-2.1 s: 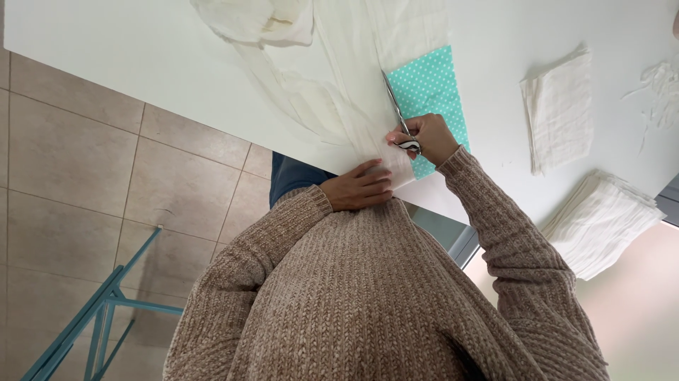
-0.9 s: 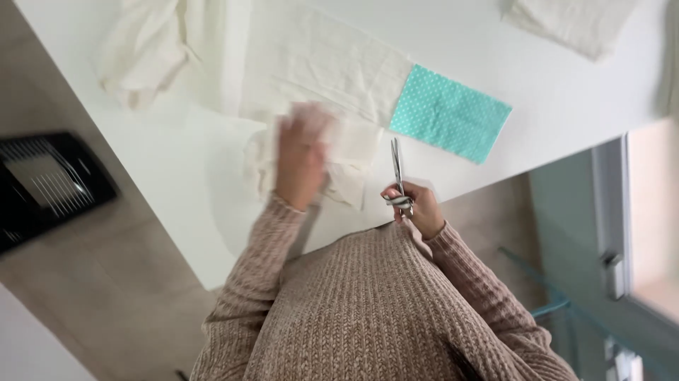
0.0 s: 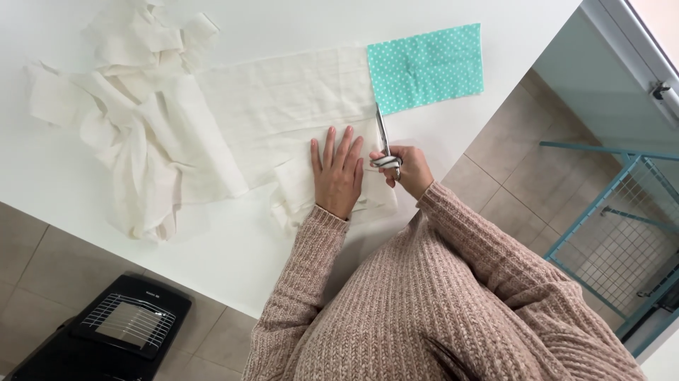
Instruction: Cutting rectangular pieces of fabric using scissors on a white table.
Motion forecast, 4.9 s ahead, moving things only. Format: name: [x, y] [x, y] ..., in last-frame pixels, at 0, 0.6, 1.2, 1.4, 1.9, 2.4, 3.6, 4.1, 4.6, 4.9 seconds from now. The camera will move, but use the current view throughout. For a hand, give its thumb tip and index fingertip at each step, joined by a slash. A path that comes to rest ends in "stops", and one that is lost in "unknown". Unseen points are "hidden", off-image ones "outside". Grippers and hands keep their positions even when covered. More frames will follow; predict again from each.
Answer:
metal scissors: [385, 145] [383, 134] [381, 125] [380, 117] [378, 106] [377, 98] [459, 75] [399, 95] outside outside
turquoise polka-dot fabric rectangle: [425, 69] [425, 69] [425, 69] [425, 69] [425, 69] [425, 69] [390, 88] [373, 137] [428, 14] [428, 11]
left hand: [363, 156]/[362, 136] [361, 158]/[362, 138] [360, 159]/[361, 139] [359, 159]/[362, 140] [360, 159]/[361, 139] [360, 159]/[362, 138] [349, 101]/[336, 67] [335, 136]/[337, 126] [376, 4]/outside [356, 36]/[341, 14]
right hand: [377, 164]/[378, 166] [371, 148]/[374, 159] [375, 146]/[370, 147] [369, 132]/[367, 139] [368, 120]/[368, 129] [363, 106]/[366, 120] [434, 85]/[440, 76] [379, 126]/[389, 93] outside outside

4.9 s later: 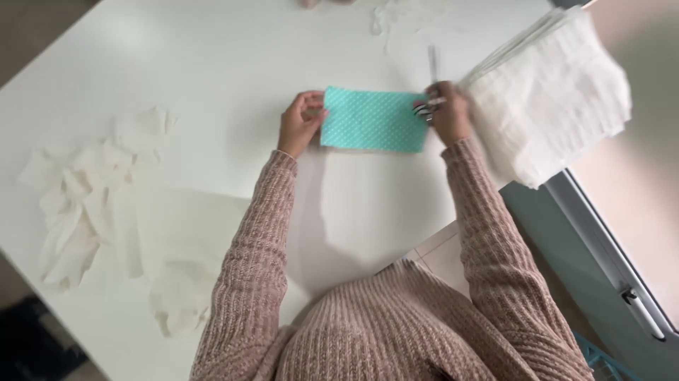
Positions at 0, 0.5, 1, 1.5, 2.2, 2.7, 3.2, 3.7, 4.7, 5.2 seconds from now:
metal scissors: [435, 88] [451, 192] [407, 171] [421, 150] stops
turquoise polka-dot fabric rectangle: [375, 120] [362, 104] [362, 104] [362, 104] [362, 104] [362, 104] [362, 104] [362, 104] [339, 97] [323, 172]
large white gauze fabric sheet: [191, 233] [169, 230] [208, 205] [236, 185] [271, 192] [271, 192] [270, 189] [233, 182] stops
left hand: [325, 117]/[319, 98] [302, 221]/[276, 198] [286, 227]/[287, 215] [275, 237]/[272, 215] [221, 185]/[205, 159] [219, 181]/[204, 156] [218, 180]/[205, 156] [308, 120]/[315, 108] [288, 107]/[292, 108] [270, 168]/[274, 168]
right hand: [442, 87]/[431, 91] [443, 194]/[447, 183] [423, 183]/[412, 161] [315, 244]/[302, 233] [365, 200]/[366, 173] [366, 223]/[359, 217] [352, 229]/[349, 225] [362, 118]/[363, 116] [382, 121]/[381, 125] [375, 178]/[362, 171]

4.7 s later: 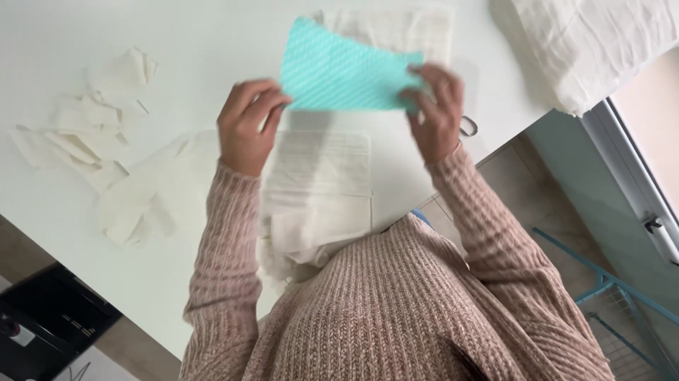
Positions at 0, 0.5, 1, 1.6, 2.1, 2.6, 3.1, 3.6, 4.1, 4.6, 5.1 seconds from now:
metal scissors: [466, 124] [466, 124] [466, 124] [466, 124] [466, 124] [466, 124] [466, 124] [474, 125] [430, 225] [404, 229] [401, 225]
turquoise polka-dot fabric rectangle: [348, 74] [334, 159] [338, 156] [333, 149] [333, 150] [334, 152] [336, 175] stops
left hand: [285, 98]/[291, 100] [277, 165]/[282, 164] [300, 155]/[279, 131] [291, 147]/[272, 126] [287, 147]/[267, 128] [288, 148]/[269, 132] [344, 161]/[335, 130] [332, 230]/[320, 212] [389, 243]/[384, 227] [395, 245]/[382, 234] [396, 245]/[383, 233]
right hand: [400, 87]/[401, 93] [396, 150]/[380, 145] [384, 138]/[391, 131] [385, 134]/[397, 104] [384, 133]/[395, 101] [385, 132]/[396, 108] [458, 107]/[476, 86] [493, 125]/[496, 112] [467, 216]/[445, 198] [437, 223]/[446, 214] [436, 215]/[441, 208]

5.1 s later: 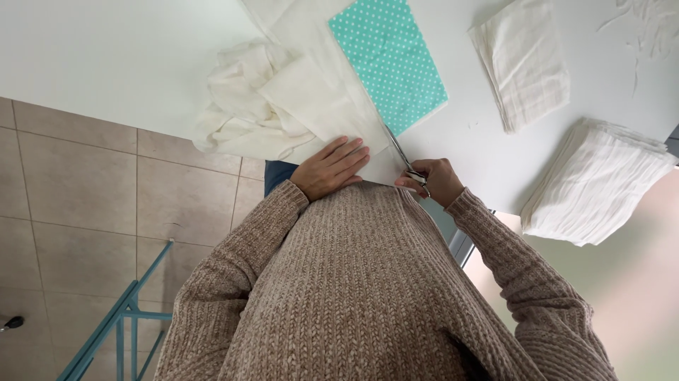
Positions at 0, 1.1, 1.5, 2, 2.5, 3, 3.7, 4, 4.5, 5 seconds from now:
metal scissors: [406, 162] [409, 143] [407, 137] [408, 125] [406, 116] [401, 107] [397, 96] [397, 89] [390, 79] [445, 108]
large white gauze fabric sheet: [302, 85] [302, 85] [302, 85] [302, 85] [302, 85] [302, 85] [302, 85] [302, 85] [302, 85] [297, 43]
left hand: [365, 173]/[370, 153] [368, 174]/[372, 157] [367, 174]/[370, 159] [369, 174]/[373, 159] [368, 176]/[372, 162] [366, 178]/[370, 166] [367, 183]/[372, 170] [367, 185]/[371, 173] [362, 184]/[367, 173] [290, 86]/[292, 76]
right hand: [399, 183]/[407, 182] [403, 170]/[411, 172] [400, 165]/[410, 168] [397, 153]/[406, 157] [396, 146]/[408, 151] [391, 139]/[403, 143] [384, 124]/[397, 130] [384, 116]/[393, 124] [376, 104]/[388, 113] [421, 126]/[418, 135]

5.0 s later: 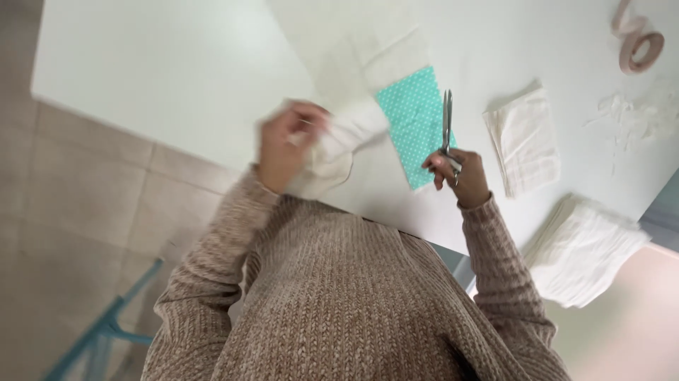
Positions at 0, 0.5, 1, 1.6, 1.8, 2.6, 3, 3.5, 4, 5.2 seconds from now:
metal scissors: [447, 143] [416, 182] [440, 173] [447, 168] [447, 168] [454, 162] [460, 158] [465, 153] [474, 147] [487, 138]
large white gauze fabric sheet: [339, 90] [452, 86] [522, 126] stops
left hand: [325, 126]/[327, 118] [400, 115]/[419, 97] [420, 149]/[438, 134] stops
right hand: [428, 159]/[426, 167] [411, 181]/[395, 189] [432, 164]/[416, 176] [438, 162]/[421, 172] [439, 162]/[422, 172] [446, 155]/[428, 165] [454, 151]/[435, 160] [463, 145]/[440, 154] [470, 139]/[445, 148] [482, 129]/[457, 140]

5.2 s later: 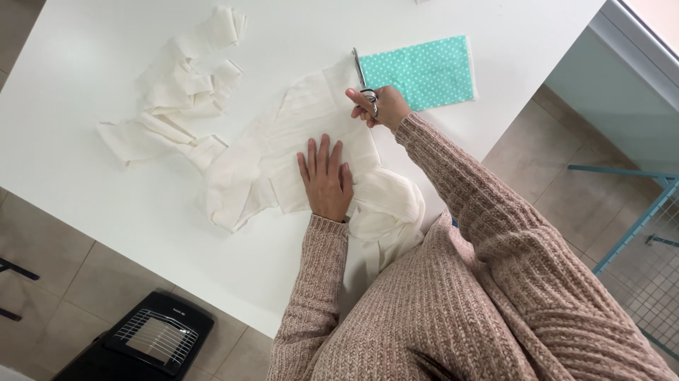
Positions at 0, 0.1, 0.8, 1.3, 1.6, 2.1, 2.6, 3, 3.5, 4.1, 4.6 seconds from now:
metal scissors: [363, 83] [363, 82] [442, 112] [472, 186] [486, 207] [456, 208] [457, 208] [458, 206] [455, 203] [449, 197] [446, 192]
turquoise polka-dot fabric rectangle: [417, 74] [417, 74] [393, 128] [410, 150] [411, 160] [391, 168] stops
left hand: [346, 162]/[340, 142] [347, 162]/[340, 142] [404, 159]/[383, 131] [401, 153]/[415, 137] [408, 155]/[422, 144] [419, 202]/[421, 200] [419, 198]/[422, 198] [419, 195]/[422, 198] [419, 197]/[424, 198] [426, 195]/[429, 196] [428, 196]/[432, 198]
right hand: [347, 91]/[355, 114] [348, 89]/[356, 111] [447, 123]/[443, 119] [466, 206]/[466, 203] [486, 227]/[494, 221] [460, 226]/[466, 226] [458, 228]/[466, 223] [460, 223]/[467, 222] [458, 222]/[465, 222] [449, 215]/[460, 217] [446, 212]/[458, 214]

